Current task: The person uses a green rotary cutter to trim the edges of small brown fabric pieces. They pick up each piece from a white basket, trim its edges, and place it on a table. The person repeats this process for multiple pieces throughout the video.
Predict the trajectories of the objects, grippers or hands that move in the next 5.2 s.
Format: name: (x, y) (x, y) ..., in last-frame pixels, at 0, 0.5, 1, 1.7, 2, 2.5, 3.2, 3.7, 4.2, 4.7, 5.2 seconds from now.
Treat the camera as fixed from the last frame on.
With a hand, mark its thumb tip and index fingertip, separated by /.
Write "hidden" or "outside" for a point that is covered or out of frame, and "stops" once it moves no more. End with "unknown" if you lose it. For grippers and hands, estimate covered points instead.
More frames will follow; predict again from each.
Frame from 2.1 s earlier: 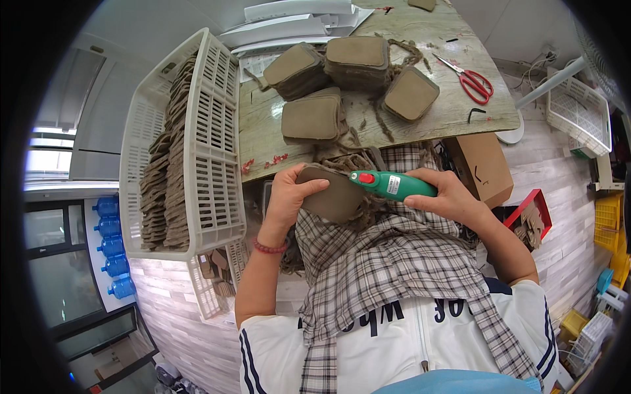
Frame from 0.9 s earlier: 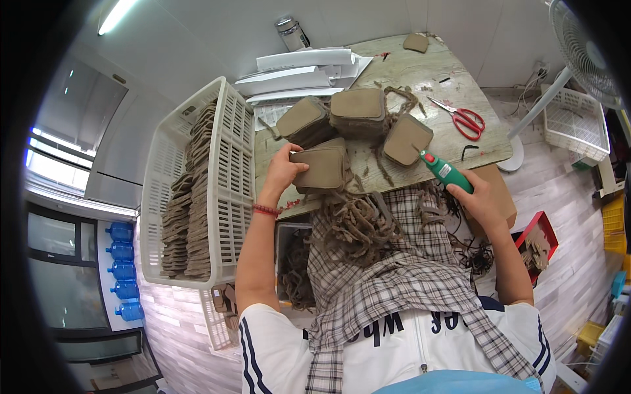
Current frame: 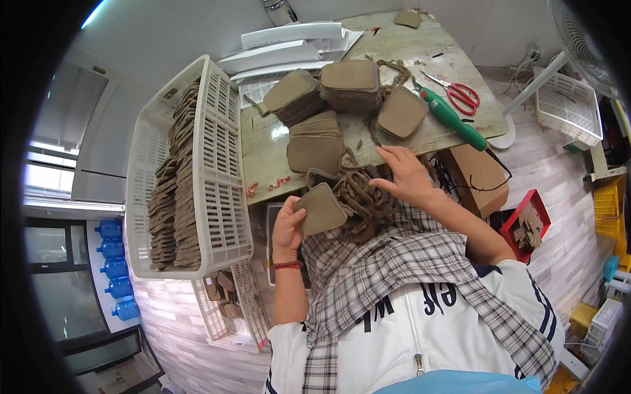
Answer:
brown fabric piece: (320, 209) (279, 274) (239, 284) (324, 156) (323, 164) hidden hidden hidden hidden hidden hidden
stack of trimmed brown fabric pieces: (315, 145) (315, 145) (315, 145) (316, 135) (313, 142) (299, 141) (311, 139) (306, 136) (311, 139) (121, 148) (174, 148)
bunch of brown fabric scraps: (360, 200) (339, 217) (274, 258) hidden hidden hidden hidden hidden hidden hidden hidden
left hand: (303, 210)/(299, 203) (264, 275)/(261, 265) (225, 289)/(218, 279) (313, 157)/(295, 151) (317, 166)/(286, 143) (307, 163)/(270, 132) (301, 153)/(302, 118) (309, 163)/(288, 114) (296, 154)/(296, 132) (123, 159)/(107, 141) (165, 156)/(166, 135)
right hand: (376, 180)/(384, 148) (345, 218)/(336, 197) (275, 247)/(266, 220) (327, 126)/(348, 117) (317, 144)/(328, 123) (314, 159)/(304, 112) (319, 162)/(314, 109) (316, 166)/(312, 107) (311, 163)/(307, 117) (336, 155)/(328, 135) (340, 154)/(333, 138)

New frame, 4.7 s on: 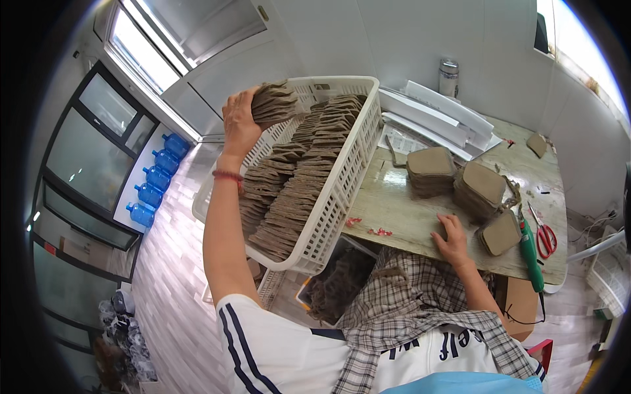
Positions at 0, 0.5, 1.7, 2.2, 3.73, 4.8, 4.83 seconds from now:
green electric cutter: (531, 256) (531, 256) (531, 256) (531, 256) (486, 270) (498, 268) (498, 268)
stack of trimmed brown fabric pieces: (271, 104) (301, 135) (320, 105) hidden hidden hidden hidden
stack of untrimmed brown fabric pieces: (431, 173) (431, 173) (431, 173) (434, 178) hidden (466, 235) (466, 235)
brown fabric piece: (430, 162) (430, 162) (430, 162) (428, 170) (452, 205) (471, 236) (471, 237)
left hand: (267, 116)/(264, 88) (289, 136)/(301, 120) (335, 99)/(333, 94) (428, 179)/(425, 169) (448, 215)/(439, 197) (467, 249)/(464, 233) (467, 251)/(464, 234)
right hand: (435, 235)/(439, 216) (439, 236)/(442, 221) (439, 235)/(441, 221) (433, 233)/(438, 220) (483, 293)/(489, 280) (493, 291)/(499, 277) (494, 291)/(500, 277)

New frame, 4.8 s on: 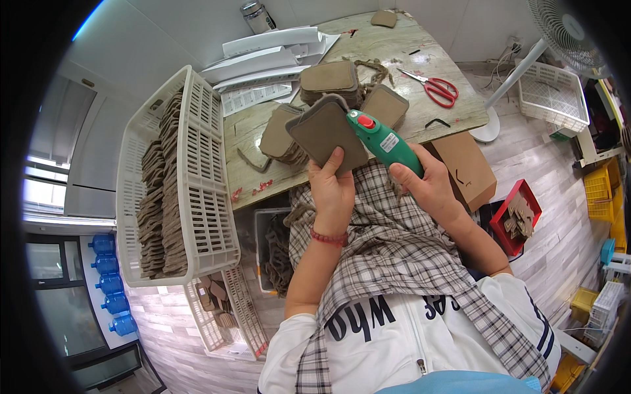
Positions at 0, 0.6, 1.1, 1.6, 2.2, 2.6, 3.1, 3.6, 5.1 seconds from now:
green electric cutter: (385, 144) (399, 168) (389, 179) (387, 179) (384, 192) (378, 197) (361, 198) (384, 181) (380, 153)
brown fabric piece: (327, 134) (320, 165) (330, 184) (326, 198) (309, 201) (323, 209) (321, 226) hidden (256, 174)
brown fabric piece: (279, 130) (279, 130) (279, 130) (279, 130) (279, 130) (279, 130) (279, 130) (279, 130) (314, 129)
left hand: (337, 149)/(325, 136) (318, 176)/(307, 151) (327, 192)/(320, 171) (318, 202)/(313, 180) (303, 192)/(301, 186) (320, 202)/(320, 195) (310, 207)/(312, 197) (265, 152)/(247, 141) (327, 141)/(310, 131)
right hand: (392, 169)/(394, 151) (411, 191)/(411, 165) (401, 202)/(403, 175) (400, 200)/(399, 185) (398, 210)/(396, 190) (393, 216)/(391, 195) (380, 213)/(376, 194) (394, 201)/(396, 186) (388, 178)/(391, 162)

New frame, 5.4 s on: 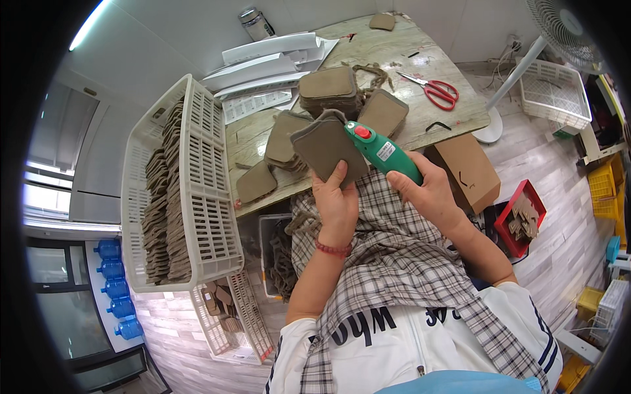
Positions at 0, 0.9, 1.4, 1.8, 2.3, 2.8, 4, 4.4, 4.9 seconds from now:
green electric cutter: (384, 152) (398, 185) (393, 184) (398, 194) (392, 200) (387, 207) (387, 188) (386, 182) (380, 172)
brown fabric piece: (329, 149) (326, 185) (340, 201) (315, 205) (315, 210) (330, 217) (251, 185) stops
brown fabric piece: (285, 136) (285, 136) (285, 136) (285, 136) (285, 136) (285, 136) (285, 136) (286, 140) (252, 159)
left hand: (341, 162)/(325, 148) (324, 198)/(318, 171) (335, 211)/(332, 184) (308, 203)/(304, 190) (305, 203)/(304, 192) (326, 210)/(328, 200) (287, 149)/(269, 138) (289, 150)/(267, 138) (293, 147)/(280, 141)
right hand: (391, 177)/(394, 162) (411, 207)/(412, 180) (405, 207)/(405, 187) (412, 211)/(408, 198) (407, 219)/(403, 198) (403, 226)/(400, 200) (398, 206)/(398, 190) (396, 200)/(399, 195) (387, 192)/(391, 180)

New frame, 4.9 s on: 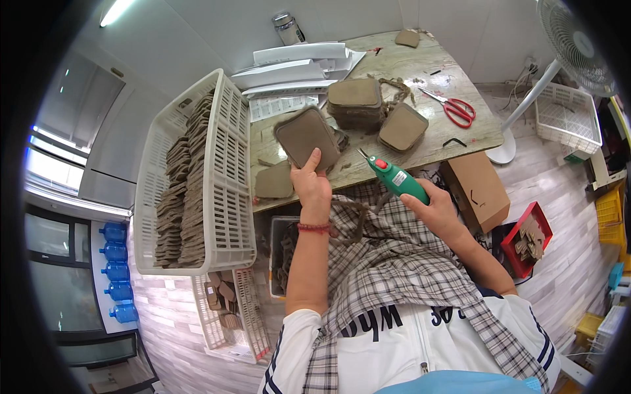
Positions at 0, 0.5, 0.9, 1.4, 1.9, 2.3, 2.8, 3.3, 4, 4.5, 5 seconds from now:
green electric cutter: (398, 180) (394, 178) (400, 171) (411, 170) (415, 191) (409, 197) (409, 196) (405, 207) (385, 207) (386, 196) (396, 193)
brown fabric piece: (307, 140) (320, 141) (339, 146) (353, 167) (346, 186) (355, 197) (352, 209) (333, 200) (346, 216) (269, 187) (272, 181)
left hand: (317, 149)/(304, 143) (334, 150)/(319, 142) (355, 159)/(341, 148) (361, 184)/(350, 166) (339, 195)/(337, 175) (349, 207)/(349, 187) (345, 216)/(347, 198) (325, 195)/(325, 191) (342, 212)/(345, 203) (264, 183)/(257, 173) (307, 156)/(290, 152)
right hand: (403, 200)/(407, 188) (398, 200)/(404, 185) (403, 192)/(408, 178) (418, 192)/(419, 179) (424, 212)/(426, 189) (418, 218)/(420, 198) (420, 214)/(418, 201) (417, 223)/(417, 206) (399, 223)/(397, 205) (398, 213)/(397, 200) (405, 211)/(408, 203)

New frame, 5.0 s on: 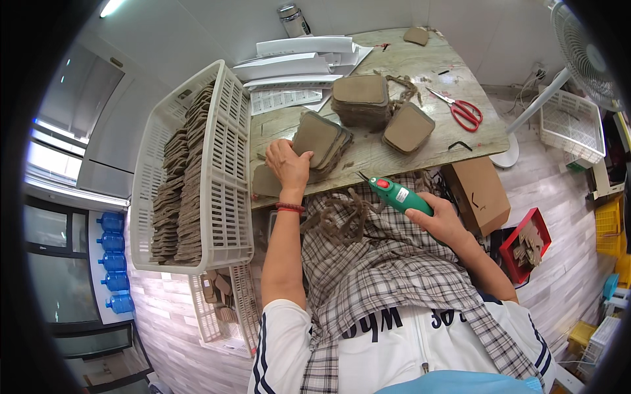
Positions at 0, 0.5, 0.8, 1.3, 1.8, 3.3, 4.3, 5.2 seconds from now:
green electric cutter: (400, 196) (397, 180) (397, 179) (403, 166) (413, 172) (406, 206) (375, 209) (408, 193)
brown fabric piece: (317, 139) (316, 136) (323, 135) (347, 144) (346, 166) (334, 209) (328, 223) (269, 179)
left hand: (310, 152)/(292, 147) (326, 149)/(309, 138) (334, 146)/(316, 136) (359, 159)/(344, 145) (348, 181)/(339, 162) (326, 196)/(326, 190) (316, 205)/(317, 195) (323, 155)/(305, 139)
right hand: (408, 214)/(411, 206) (401, 202)/(407, 187) (401, 200)/(407, 186) (405, 190)/(412, 176) (420, 196)/(423, 181) (419, 223)/(417, 206) (390, 225)/(389, 207) (415, 210)/(418, 204)

